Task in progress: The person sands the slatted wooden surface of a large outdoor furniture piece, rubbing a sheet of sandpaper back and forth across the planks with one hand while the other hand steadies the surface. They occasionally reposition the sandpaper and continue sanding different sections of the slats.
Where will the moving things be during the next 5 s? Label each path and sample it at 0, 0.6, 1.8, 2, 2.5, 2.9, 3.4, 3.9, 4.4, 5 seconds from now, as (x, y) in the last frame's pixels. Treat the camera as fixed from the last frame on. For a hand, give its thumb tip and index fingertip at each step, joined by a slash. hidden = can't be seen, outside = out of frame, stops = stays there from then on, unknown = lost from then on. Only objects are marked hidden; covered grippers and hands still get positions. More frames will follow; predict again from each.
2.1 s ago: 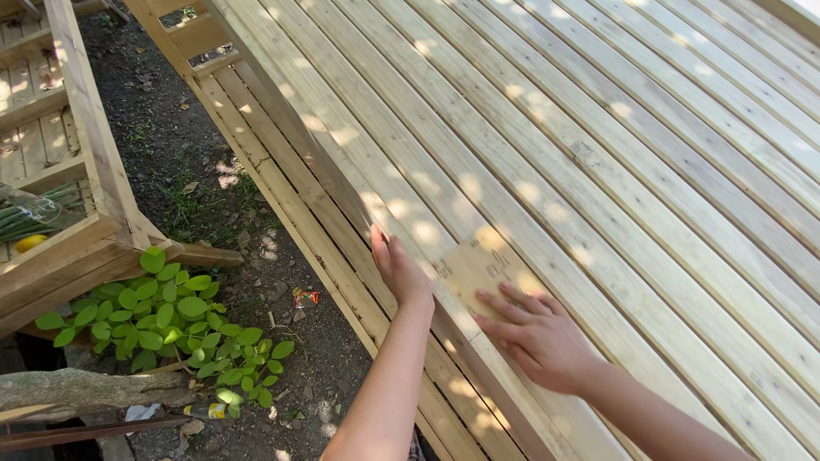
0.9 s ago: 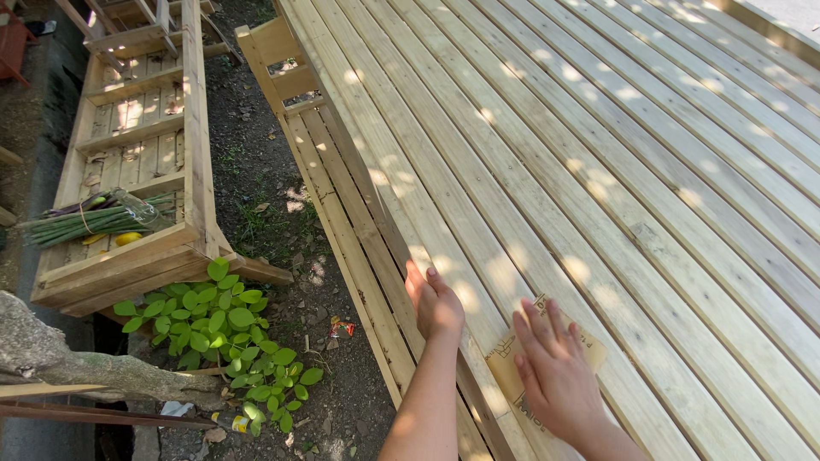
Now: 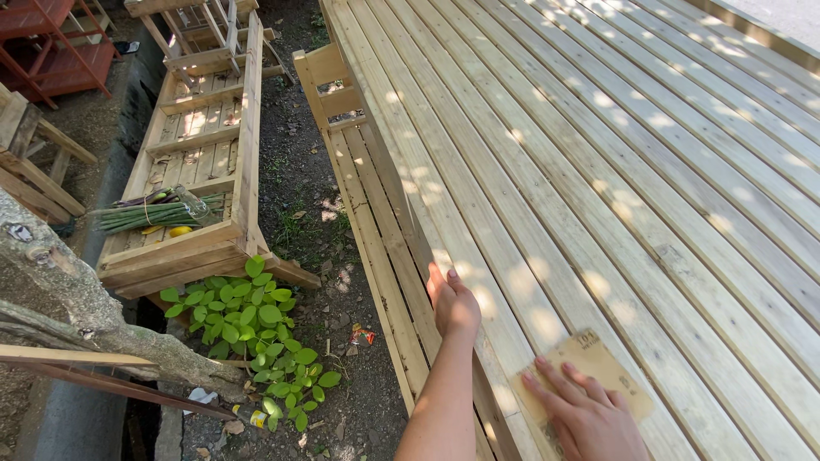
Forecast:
tan sandpaper sheet: (583, 382) (483, 230) (478, 239) (473, 232) (568, 277) (564, 342) (481, 241) (491, 256) (545, 291) (497, 250)
right hand: (557, 417)/(527, 372) (447, 233)/(446, 203) (488, 313)/(477, 286) (477, 286)/(467, 268) (565, 297)/(540, 268) (533, 330)/(543, 285) (444, 242)/(441, 215) (494, 300)/(478, 256) (533, 317)/(532, 294) (462, 254)/(458, 223)

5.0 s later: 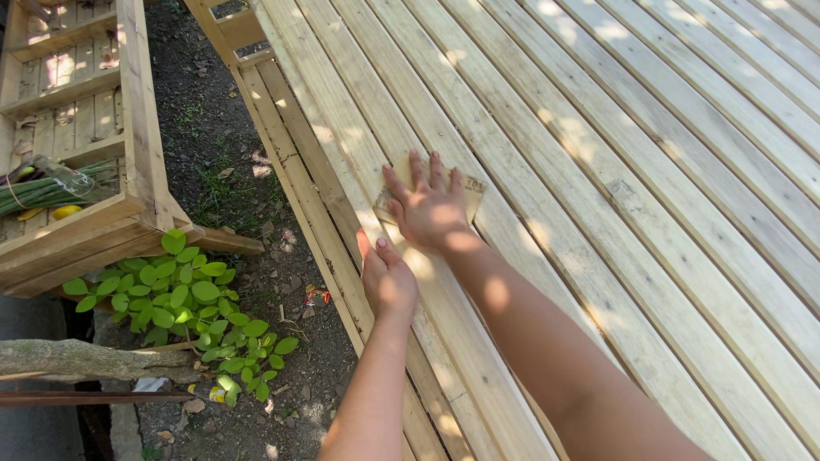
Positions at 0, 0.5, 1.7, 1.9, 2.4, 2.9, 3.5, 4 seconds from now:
tan sandpaper sheet: (433, 196) (506, 319) (508, 307) (441, 167) outside (487, 224) outside (493, 184)
left hand: (379, 240)/(360, 229) (381, 235)/(362, 225) (384, 239)/(364, 227) (384, 243)/(364, 230) (383, 231)/(362, 222) (379, 254)/(355, 244) (432, 212)/(411, 172) (415, 215)/(403, 185)
right hand: (394, 203)/(387, 167) (462, 332)/(459, 281) (464, 314)/(447, 276) (395, 164)/(387, 136) outside/(572, 444) (439, 215)/(438, 182) outside (448, 160)/(458, 132)

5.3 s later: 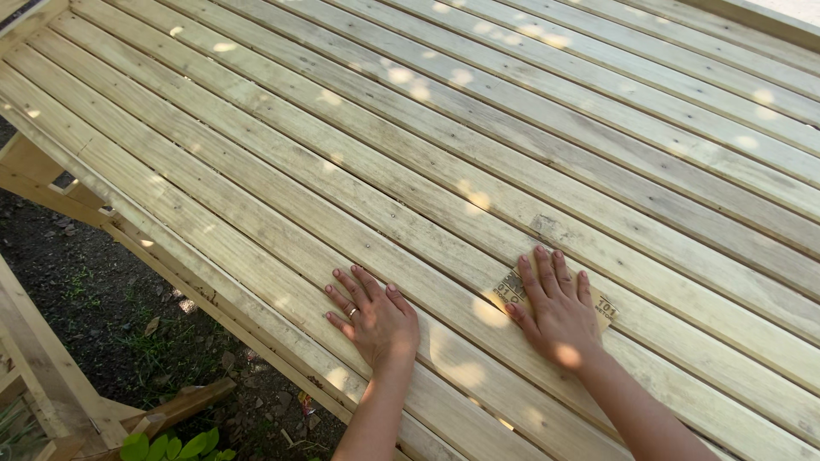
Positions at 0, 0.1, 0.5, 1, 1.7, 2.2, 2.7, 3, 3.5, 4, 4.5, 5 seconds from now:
tan sandpaper sheet: (551, 302) (508, 268) (495, 259) (614, 395) (683, 409) (449, 221) (487, 266) (484, 278) (462, 268) (464, 266) (484, 255) (480, 238)
left hand: (388, 285)/(352, 265) (390, 290)/(353, 272) (402, 258)/(374, 230) (418, 240)/(401, 208) (421, 239)/(404, 206) (395, 232)/(387, 203) (408, 228)/(405, 203) (392, 231)/(373, 206) (379, 224)/(375, 205) (379, 222)/(370, 200) (390, 230)/(371, 201) (389, 230)/(371, 200)
right hand: (505, 301)/(521, 252) (461, 270)/(477, 225) (414, 249)/(433, 204) (530, 351)/(597, 320) (617, 357)/(656, 339) (402, 251)/(403, 214) (444, 287)/(439, 253) (445, 304)/(439, 266) (428, 293)/(417, 254) (432, 294)/(424, 258) (449, 279)/(443, 242) (444, 262)/(439, 227)

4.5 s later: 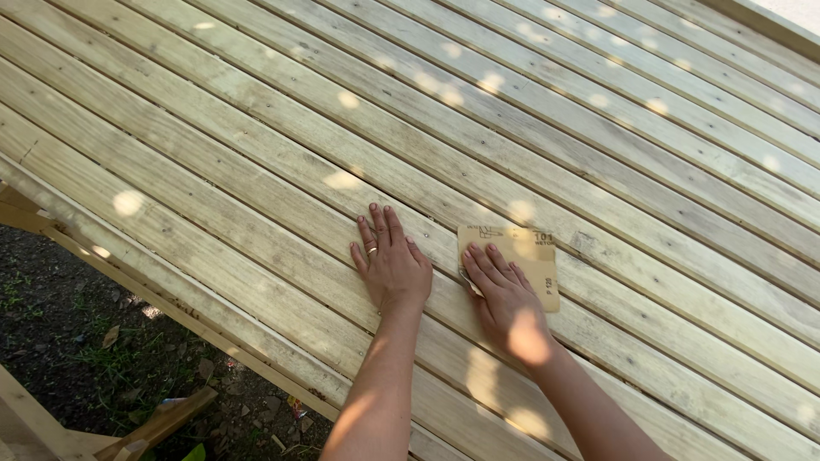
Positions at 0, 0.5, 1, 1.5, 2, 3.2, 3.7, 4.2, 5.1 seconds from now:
tan sandpaper sheet: (510, 266) (505, 248) (486, 216) (495, 216) (516, 230) (467, 215) (627, 285) (572, 216) (614, 272)
left hand: (407, 239)/(384, 207) (406, 239)/(384, 206) (403, 238)/(383, 206) (405, 241)/(383, 208) (405, 241)/(383, 209) (405, 240)/(383, 208) (472, 212)/(452, 180) (459, 211)/(441, 178) (461, 214)/(442, 183)
right hand: (473, 291)/(465, 253) (467, 274)/(460, 237) (448, 237)/(442, 203) (454, 236)/(450, 200) (473, 242)/(470, 210) (433, 236)/(425, 210) (576, 285)/(581, 254) (532, 235)/(530, 205) (578, 308)/(559, 282)

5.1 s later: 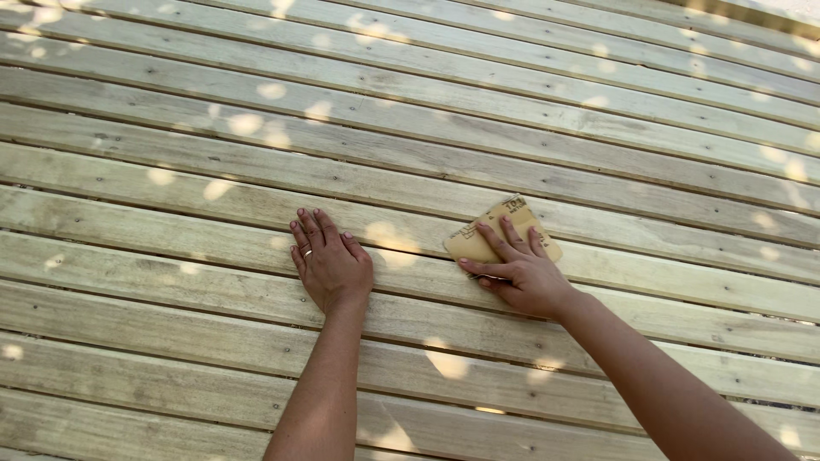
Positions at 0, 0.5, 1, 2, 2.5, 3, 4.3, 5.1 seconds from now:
tan sandpaper sheet: (502, 238) (524, 242) (541, 260) (392, 206) (418, 244) (497, 255) (453, 257) (344, 233)
left hand: (343, 233)/(314, 208) (339, 237)/(311, 211) (345, 233)/(317, 203) (373, 283)/(354, 253) (405, 238)/(404, 217) (518, 283)/(521, 253) (469, 284)/(481, 257) (375, 249)/(373, 222)
right hand: (482, 283)/(459, 264) (506, 289)/(481, 271) (510, 287)/(501, 252) (357, 241)/(350, 213) (498, 241)/(501, 216) (544, 259)/(549, 226) stops

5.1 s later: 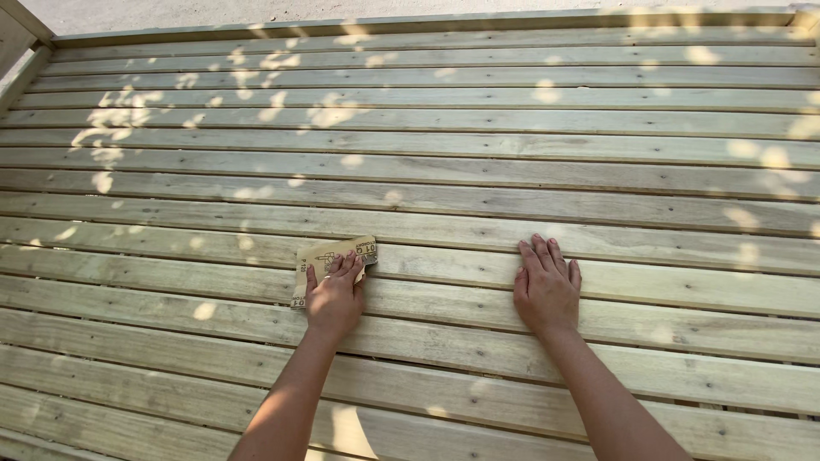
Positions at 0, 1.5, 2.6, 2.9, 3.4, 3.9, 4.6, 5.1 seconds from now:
tan sandpaper sheet: (333, 269) (269, 224) (519, 207) (603, 208) (669, 247) (547, 252) (522, 200) (611, 225)
left hand: (361, 281)/(360, 257) (315, 213)/(303, 189) (549, 227)/(556, 207) (630, 229)/(642, 209) (690, 284)/(712, 262) (572, 281)/(583, 252) (545, 225)/(558, 191) (638, 247)/(644, 227)
right hand: (521, 271)/(523, 243) (543, 272)/(582, 246) (661, 301)/(704, 271) (672, 300)/(715, 271) (682, 314)/(734, 277) (674, 308)/(721, 270) (674, 305)/(718, 284) (675, 309)/(718, 288)

